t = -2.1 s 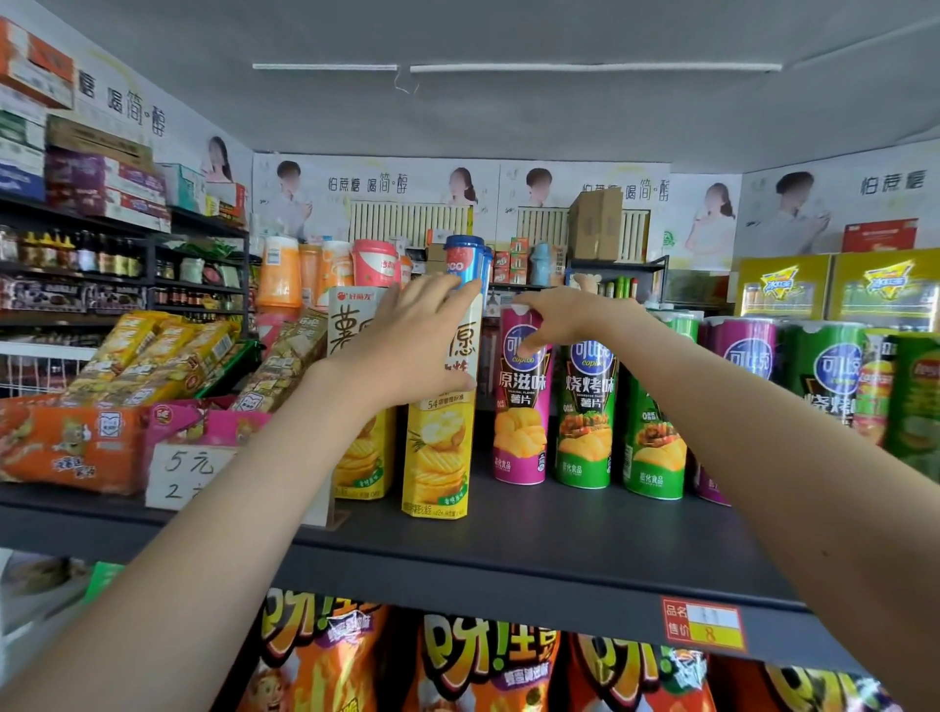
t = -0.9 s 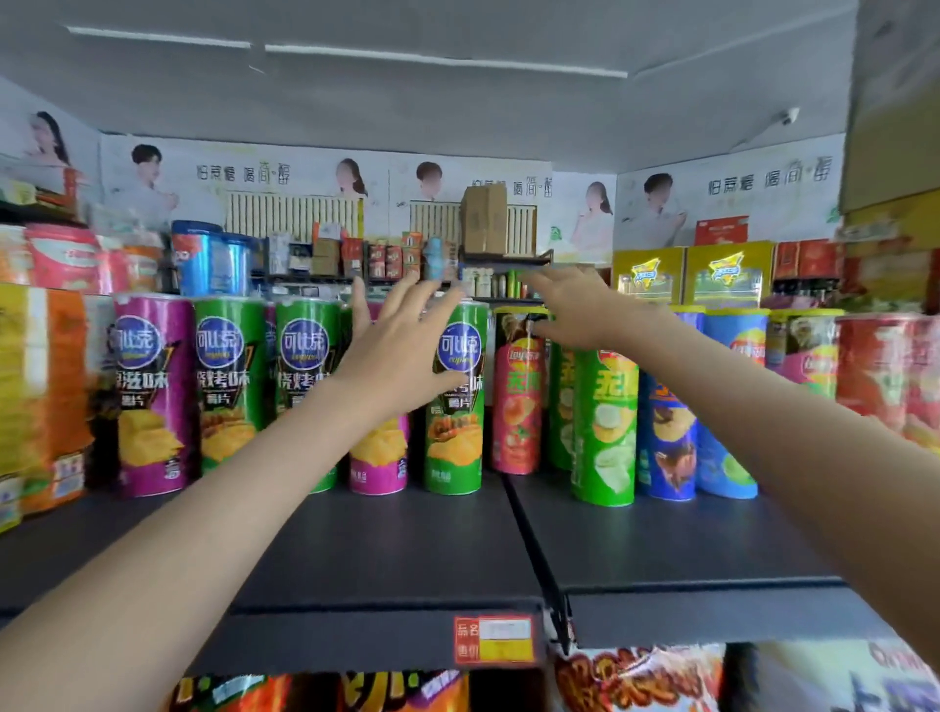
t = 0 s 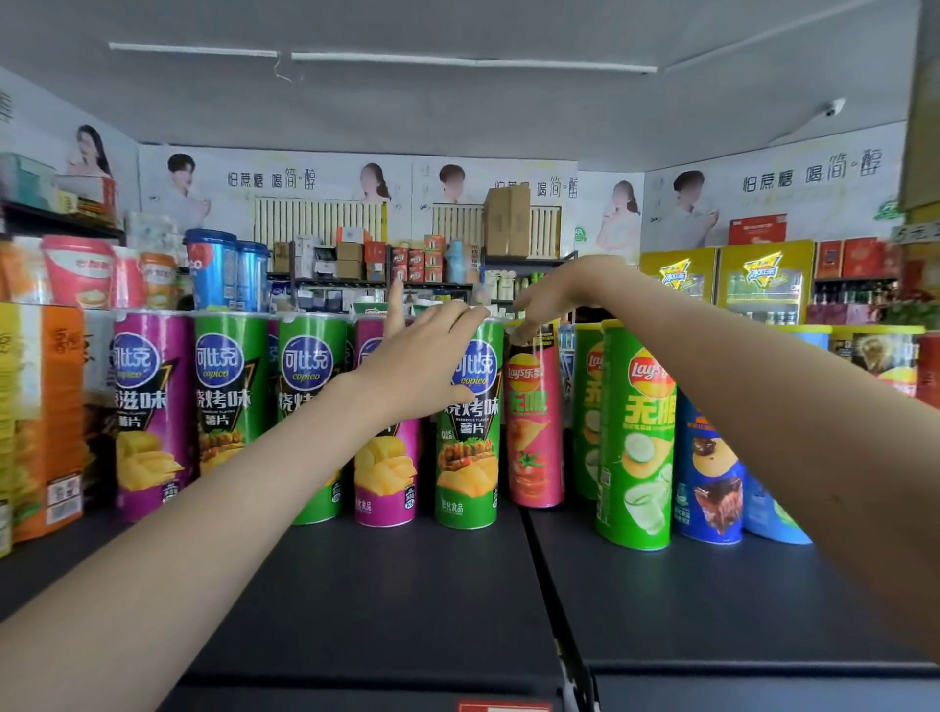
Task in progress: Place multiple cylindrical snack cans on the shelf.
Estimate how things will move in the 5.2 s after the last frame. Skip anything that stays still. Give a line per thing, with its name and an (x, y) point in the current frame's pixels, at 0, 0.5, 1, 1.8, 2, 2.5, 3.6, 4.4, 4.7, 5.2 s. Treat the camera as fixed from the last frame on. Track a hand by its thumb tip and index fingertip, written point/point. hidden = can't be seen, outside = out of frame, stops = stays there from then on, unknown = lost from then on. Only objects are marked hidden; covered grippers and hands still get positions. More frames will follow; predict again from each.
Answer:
pink Lay's chip can: (535, 415) (539, 424) (549, 427) stops
left hand: (483, 388)/(488, 299) (488, 386)/(489, 289) (550, 375)/(526, 289) (570, 392)/(572, 306) (565, 386)/(571, 304) (661, 447)/(667, 332) (841, 508)/(855, 401) outside outside outside
right hand: (512, 345)/(518, 312) (543, 341)/(527, 313) (554, 351)/(528, 323) (607, 472)/(673, 364) (607, 464)/(669, 363) (696, 468)/(741, 369) (862, 491)/(908, 403) outside outside outside

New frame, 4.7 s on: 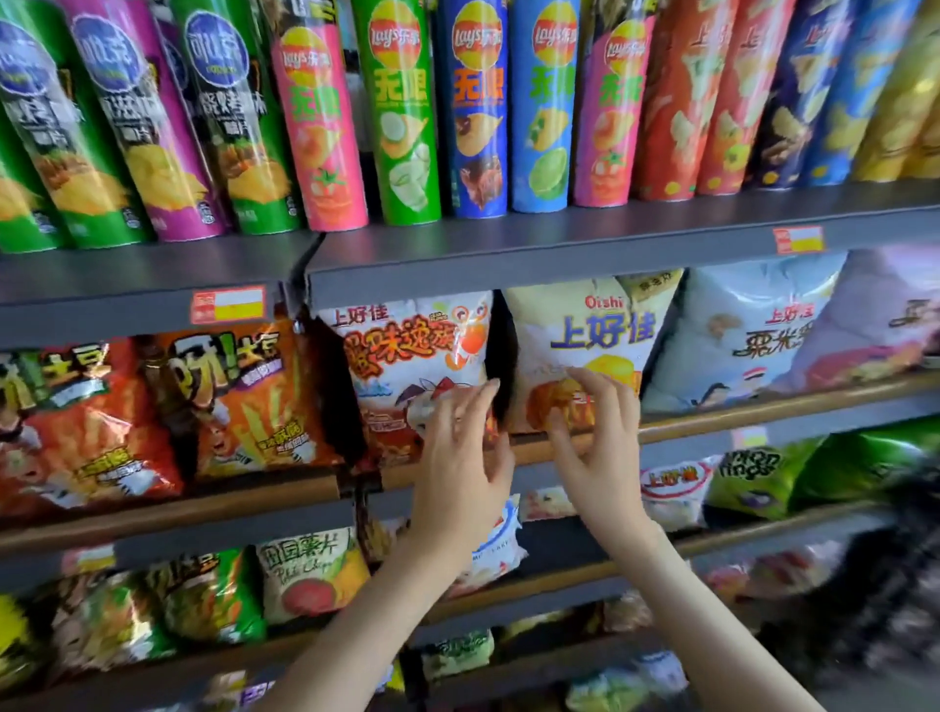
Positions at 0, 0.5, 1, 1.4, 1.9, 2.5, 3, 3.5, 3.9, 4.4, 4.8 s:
orange potato stick bag: (242, 399) (242, 399) (242, 399) (242, 399) (242, 399) (242, 399) (242, 399) (242, 399) (251, 393) (285, 390) (257, 389)
red potato stick bag: (76, 426) (76, 426) (76, 426) (76, 426) (76, 426) (76, 426) (76, 426) (76, 426) (75, 419) (110, 414) (90, 420)
left hand: (497, 431)/(490, 381) (704, 413)/(688, 360) (740, 367)/(694, 301) (746, 367)/(703, 298) (587, 400)/(539, 341) (547, 406)/(529, 349) (423, 419)/(374, 346) (365, 429)/(312, 366) (109, 485)/(57, 416) (128, 464)/(60, 393) (54, 480)/(8, 418)
right hand: (560, 408)/(568, 371) (735, 391)/(823, 339) (755, 350)/(827, 276) (752, 352)/(807, 288) (638, 400)/(675, 312) (605, 393)/(660, 329) (429, 410)/(481, 329) (428, 409)/(484, 339) (227, 468)/(265, 378) (215, 443)/(280, 359) (133, 449)/(195, 368)

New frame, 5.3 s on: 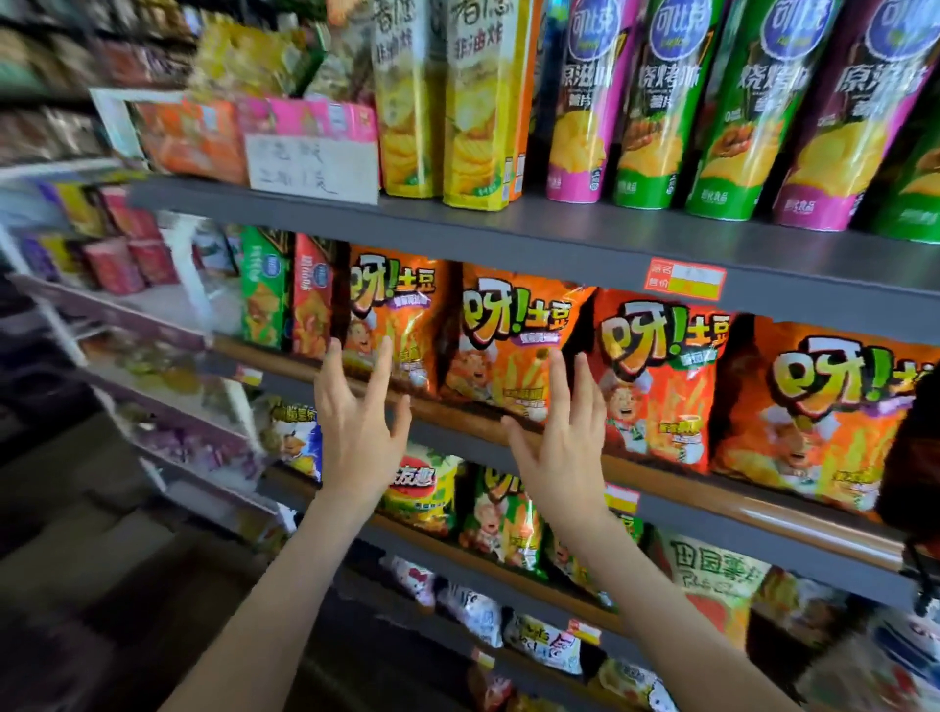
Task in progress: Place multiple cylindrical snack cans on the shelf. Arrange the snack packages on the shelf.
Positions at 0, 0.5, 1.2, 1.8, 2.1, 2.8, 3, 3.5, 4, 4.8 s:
left hand: (401, 396)/(381, 335) (413, 364)/(385, 298) (376, 388)/(363, 339) outside outside outside outside outside outside outside
right hand: (507, 411)/(558, 347) (459, 368)/(531, 326) (444, 385)/(495, 346) (271, 647)/(299, 600) outside/(308, 690) outside outside outside outside outside

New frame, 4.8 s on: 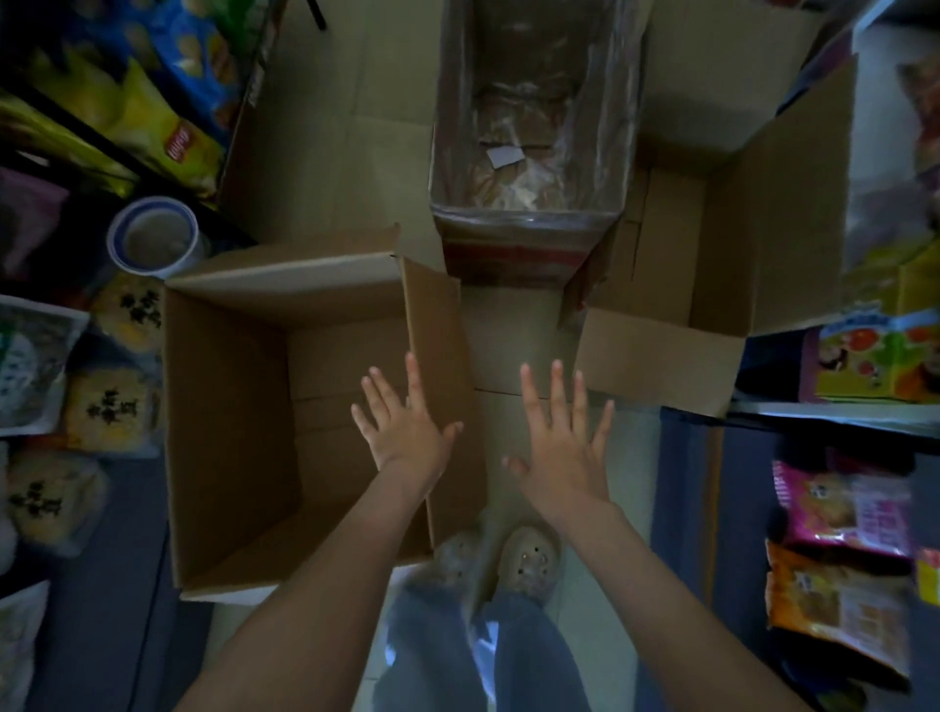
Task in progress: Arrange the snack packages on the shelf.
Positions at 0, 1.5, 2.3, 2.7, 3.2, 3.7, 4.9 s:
empty brown cardboard box: (316, 418) (334, 307) (305, 279) (284, 273) (202, 231) (181, 142) hidden
plastic-lined cardboard box with red stripe: (532, 147) (543, 102) (541, 64) (534, 20) outside outside hidden
left hand: (460, 414)/(401, 352) (446, 289)/(432, 277) (394, 253)/(383, 248) (360, 230)/(344, 226) (314, 176)/(296, 169) (296, 72)/(284, 75) unknown
right hand: (503, 449)/(536, 360) (512, 218)/(510, 212) (552, 243)/(543, 222) (547, 181)/(543, 167) (560, 65)/(537, 23) outside unknown

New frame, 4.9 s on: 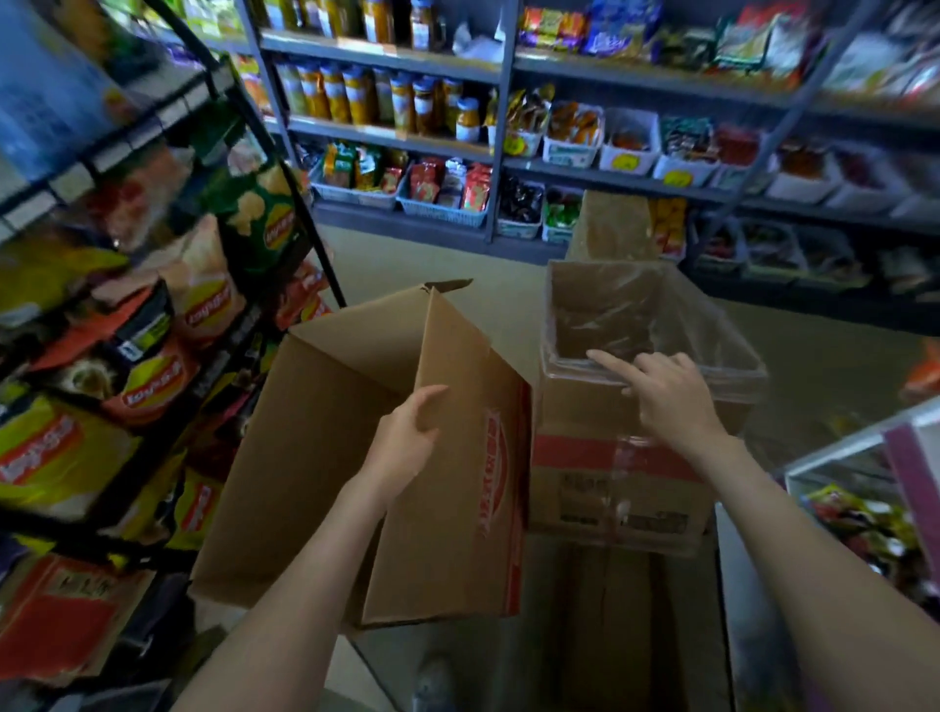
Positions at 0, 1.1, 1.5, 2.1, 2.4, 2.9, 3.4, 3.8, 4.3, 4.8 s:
empty brown cardboard box: (367, 462) (469, 107) (434, 74) (394, 84) (372, 101) (321, 106) (272, 101) (225, 106) (137, 89) (47, 80)
plastic-lined cardboard box with red stripe: (639, 404) (608, 117) (558, 47) (502, 32) (469, 48) (394, 43) (341, 33) (284, 38) (198, 25) (107, 16)
left hand: (439, 422)/(447, 378) (464, 151)/(475, 119) (430, 112)/(432, 87) (391, 89)/(385, 71) (373, 98)/(365, 84) (330, 102)/(322, 97) (283, 95)/(275, 90) (232, 97)/(225, 91) (153, 84)/(147, 79) (57, 73)/(55, 68)
right hand: (642, 388)/(599, 347) (602, 107)/(578, 84) (544, 64)/(517, 47) (485, 63)/(458, 43) (448, 81)/(423, 67) (387, 89)/(363, 85) (339, 81)/(314, 76) (285, 82)/(260, 81) (214, 73)/(186, 71) (132, 64)/(100, 63)

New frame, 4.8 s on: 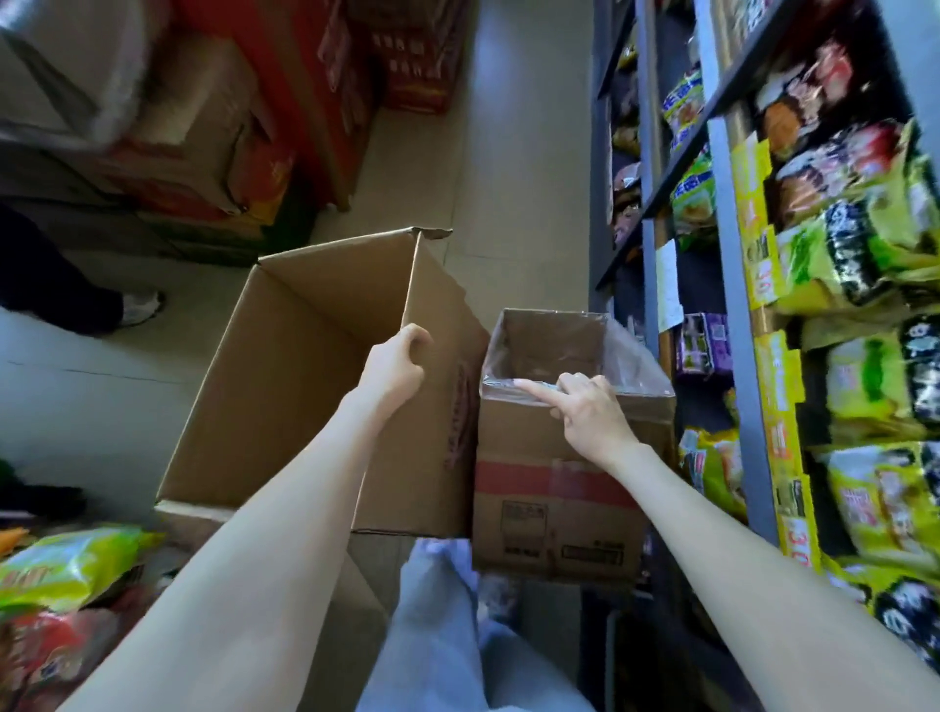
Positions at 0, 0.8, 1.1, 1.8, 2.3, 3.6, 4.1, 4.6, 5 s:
empty brown cardboard box: (335, 393) (422, 60) outside outside (413, 56) outside hidden hidden hidden
plastic-lined cardboard box with red stripe: (570, 440) (591, 46) outside outside outside outside hidden hidden hidden
left hand: (404, 367)/(432, 344) (464, 57)/(484, 47) (474, 2)/outside outside (449, 78)/(454, 73) unknown
right hand: (575, 413)/(526, 376) (594, 119)/(558, 84) (591, 51)/(557, 24) (570, 4)/outside (533, 51)/(521, 34) unknown

